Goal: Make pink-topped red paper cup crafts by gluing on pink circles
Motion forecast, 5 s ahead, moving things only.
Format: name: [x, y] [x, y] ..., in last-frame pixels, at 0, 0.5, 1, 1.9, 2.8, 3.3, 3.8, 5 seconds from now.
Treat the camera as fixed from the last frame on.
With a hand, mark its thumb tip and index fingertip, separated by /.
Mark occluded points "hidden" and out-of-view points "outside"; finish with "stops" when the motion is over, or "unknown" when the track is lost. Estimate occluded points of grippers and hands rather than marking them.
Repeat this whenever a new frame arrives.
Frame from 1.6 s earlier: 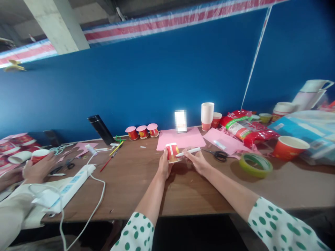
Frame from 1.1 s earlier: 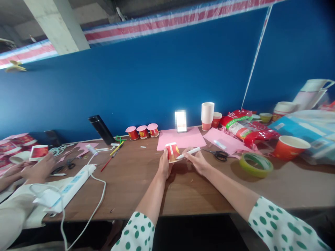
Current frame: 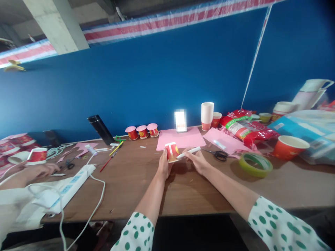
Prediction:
right hand: [183, 152]/[185, 154] [184, 151]/[185, 154] [185, 150]/[186, 153] [184, 151]/[184, 153] [184, 150]/[185, 153] [184, 150]/[185, 153] [184, 150]/[184, 153] [189, 149]/[186, 145]

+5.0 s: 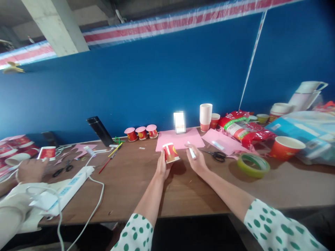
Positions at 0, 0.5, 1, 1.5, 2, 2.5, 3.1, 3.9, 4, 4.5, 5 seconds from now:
white glue pen: [192, 152] [185, 157] stops
right hand: [188, 150]/[185, 146] [184, 158]/[181, 152] [183, 158]/[180, 152] [182, 160]/[178, 152] stops

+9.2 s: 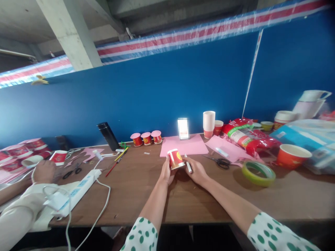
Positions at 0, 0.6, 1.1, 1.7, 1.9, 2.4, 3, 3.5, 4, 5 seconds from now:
white glue pen: [188, 165] [196, 156] [195, 159] stops
right hand: [187, 167]/[181, 159] [193, 156]/[190, 158] [191, 159]/[188, 158] stops

